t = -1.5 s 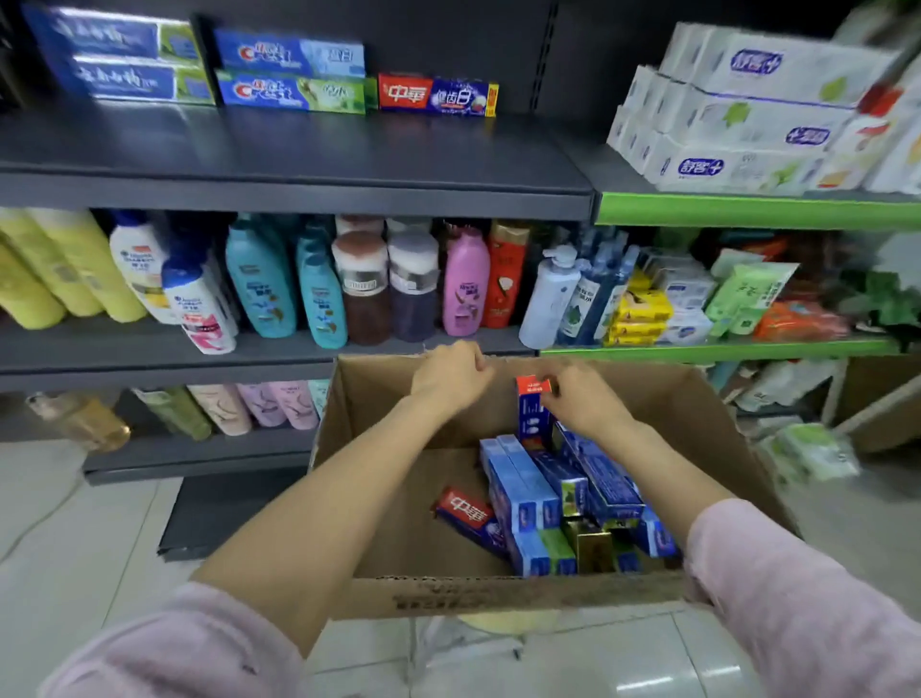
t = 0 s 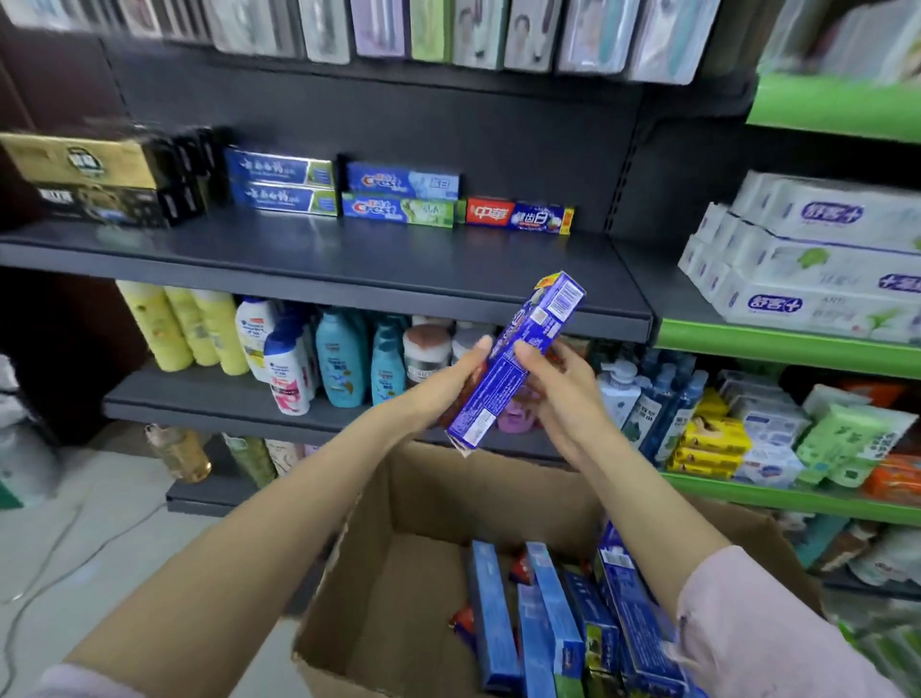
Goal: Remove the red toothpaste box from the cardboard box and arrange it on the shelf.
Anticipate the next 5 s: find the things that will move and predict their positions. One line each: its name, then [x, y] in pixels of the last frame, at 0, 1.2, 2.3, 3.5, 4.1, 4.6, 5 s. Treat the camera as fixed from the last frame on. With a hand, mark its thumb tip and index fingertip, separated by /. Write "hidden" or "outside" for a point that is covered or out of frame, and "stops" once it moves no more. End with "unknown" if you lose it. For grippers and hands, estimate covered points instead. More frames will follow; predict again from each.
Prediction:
red and blue Zhonghua toothpaste box: [515, 360] [510, 192] [523, 187] stops
red and blue Zhonghua toothpaste box: [633, 604] [633, 604] [633, 604] [649, 583] [592, 393] [476, 240] [492, 200]
left hand: [502, 344]/[515, 388] [503, 191]/[469, 175] [526, 237]/[531, 234] [630, 514]/[615, 493] [553, 370]/[563, 392] [472, 261]/[457, 253] [473, 228]/[474, 194]
right hand: [513, 349]/[515, 340] [516, 204]/[531, 164] [571, 243]/[559, 236] [648, 527]/[641, 490] [576, 390]/[586, 369] [488, 230]/[496, 221] [506, 214]/[553, 173]

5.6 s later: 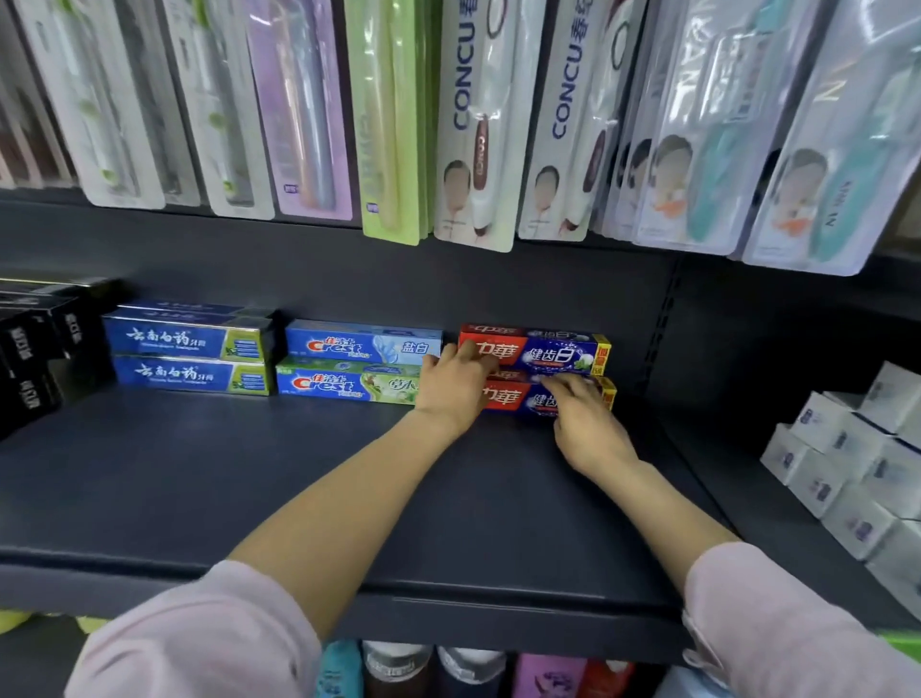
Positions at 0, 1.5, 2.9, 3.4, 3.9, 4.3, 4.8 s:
light blue Crest toothpaste box: hidden outside outside outside [209, 420] [327, 361] [343, 353]
light blue Crest toothpaste box: hidden outside outside outside [43, 339] [159, 325] [203, 316]
left hand: [481, 386]/[491, 357] outside outside outside [141, 378]/[116, 329] [213, 364]/[196, 327] [244, 357]/[234, 320]
right hand: [565, 415]/[542, 370] outside outside/[329, 666] [116, 598]/[59, 508] [227, 446]/[232, 360] [330, 376]/[329, 316] [365, 359]/[371, 322]

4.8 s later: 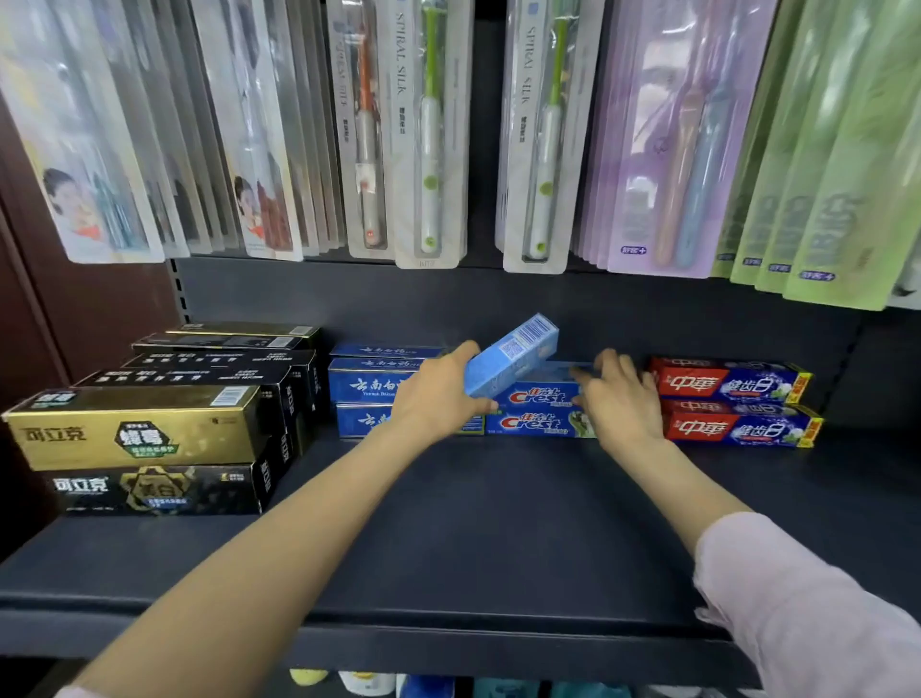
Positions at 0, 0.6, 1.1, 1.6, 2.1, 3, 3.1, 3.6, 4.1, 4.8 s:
light blue Crest toothpaste box: [492, 367] [534, 396] [551, 421] [554, 431] stops
light blue Crest toothpaste box: outside outside outside outside outside outside outside outside outside [677, 557]
green and blue Crest toothpaste box: outside outside outside outside outside outside outside outside outside [718, 628]
left hand: [497, 402]/[476, 366] [511, 434]/[503, 363] [543, 435]/[532, 384] [505, 431]/[518, 401] [698, 605]/[691, 600] outside outside outside outside [696, 645]/[634, 539]
right hand: [579, 396]/[575, 359] [588, 377]/[577, 366] [567, 428]/[563, 388] [581, 443]/[582, 407] [764, 607]/[756, 600] outside outside outside outside [746, 586]/[747, 485]

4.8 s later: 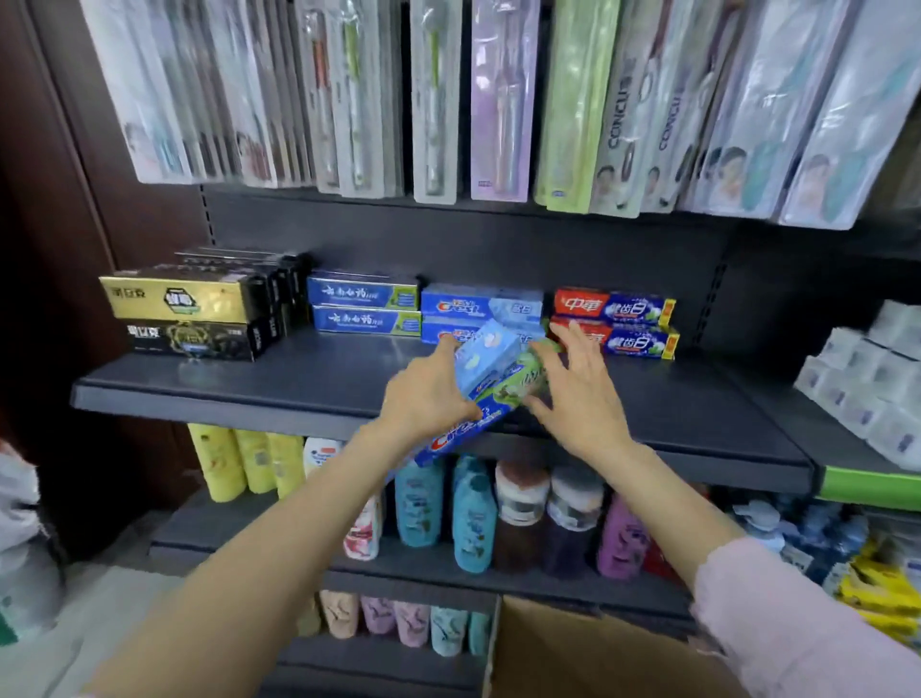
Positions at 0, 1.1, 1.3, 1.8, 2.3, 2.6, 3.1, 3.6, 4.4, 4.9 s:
light blue Crest toothpaste box: [475, 363] [434, 301] [451, 296] [463, 306] [475, 339] [470, 339] [488, 343] stops
green and blue Crest toothpaste box: [492, 402] [485, 308] stops
left hand: [477, 409]/[457, 356] [460, 276]/[454, 288] [460, 267]/[463, 277] [465, 301]/[457, 286] [458, 323]/[471, 303] [437, 332]/[448, 313] [506, 359]/[507, 352] [720, 619]/[720, 630] outside outside
right hand: [524, 390]/[537, 334] [467, 302]/[452, 306] [450, 306]/[440, 310] [461, 312]/[465, 309] [499, 343]/[503, 316] [508, 342]/[502, 319] [541, 356]/[536, 345] [804, 665]/[789, 660] outside outside

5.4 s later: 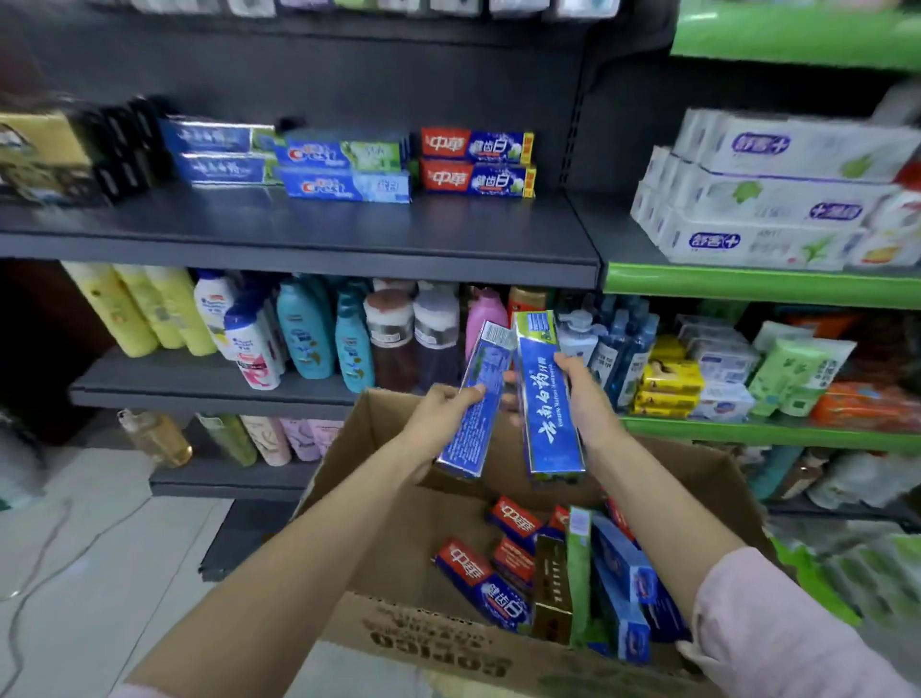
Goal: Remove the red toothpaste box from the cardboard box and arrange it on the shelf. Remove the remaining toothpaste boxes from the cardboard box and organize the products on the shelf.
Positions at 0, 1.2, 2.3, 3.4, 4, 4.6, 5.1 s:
dark blue Yunnan Baiyao toothpaste box: [547, 391] [162, 121] [193, 158] stops
dark blue Yunnan Baiyao toothpaste box: [476, 400] [117, 103] [174, 106] [206, 132] stops
light blue Crest toothpaste box: [625, 558] [625, 558] [625, 558] [625, 558] [625, 558] [625, 558] [613, 575]
left hand: [484, 386]/[476, 405] [152, 121]/[121, 105] [177, 154]/[158, 74] [180, 142]/[192, 107] [178, 130]/[187, 117] [431, 337]/[432, 343] [548, 501]/[532, 512]
right hand: [549, 356]/[516, 370] [187, 128]/[231, 85] [209, 94]/[211, 71] [232, 133]/[242, 108] [213, 125]/[220, 107] [473, 351]/[472, 351] [579, 518]/[583, 505]

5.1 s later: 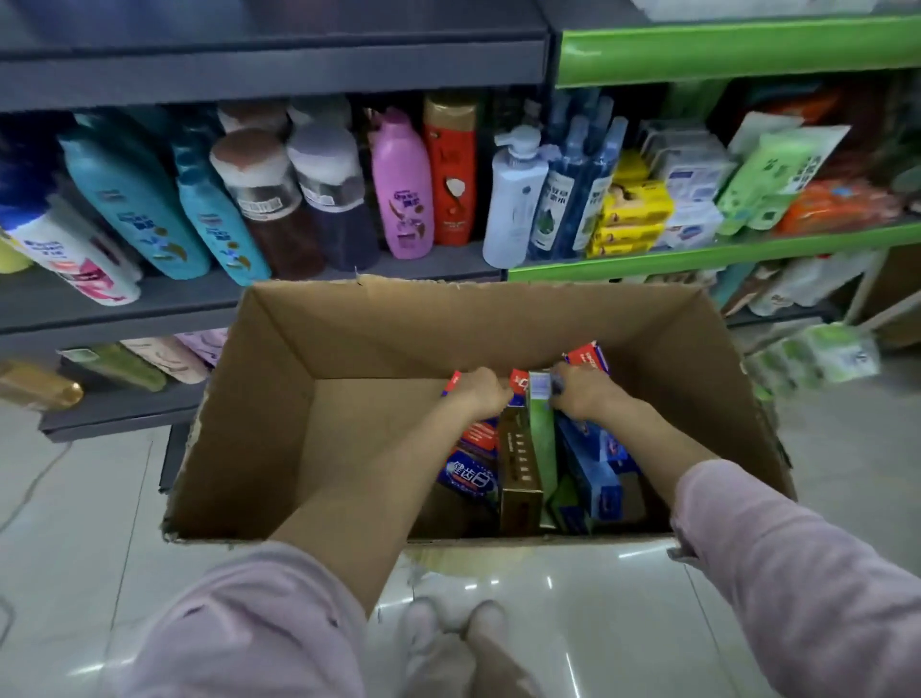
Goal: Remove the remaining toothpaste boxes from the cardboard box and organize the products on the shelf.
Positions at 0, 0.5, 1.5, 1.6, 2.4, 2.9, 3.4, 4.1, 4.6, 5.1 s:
gold toothpaste box: [518, 468] [478, 421] [125, 58] [65, 16] outside outside outside outside outside outside
light blue Crest toothpaste box: [587, 453] [577, 401] [207, 24] outside outside outside stops
left hand: [511, 388]/[495, 401] [510, 396]/[467, 376] outside outside outside outside outside outside outside [240, 229]/[252, 214]
right hand: [547, 398]/[549, 382] [563, 389]/[562, 392] outside outside outside outside outside outside outside [309, 239]/[308, 238]

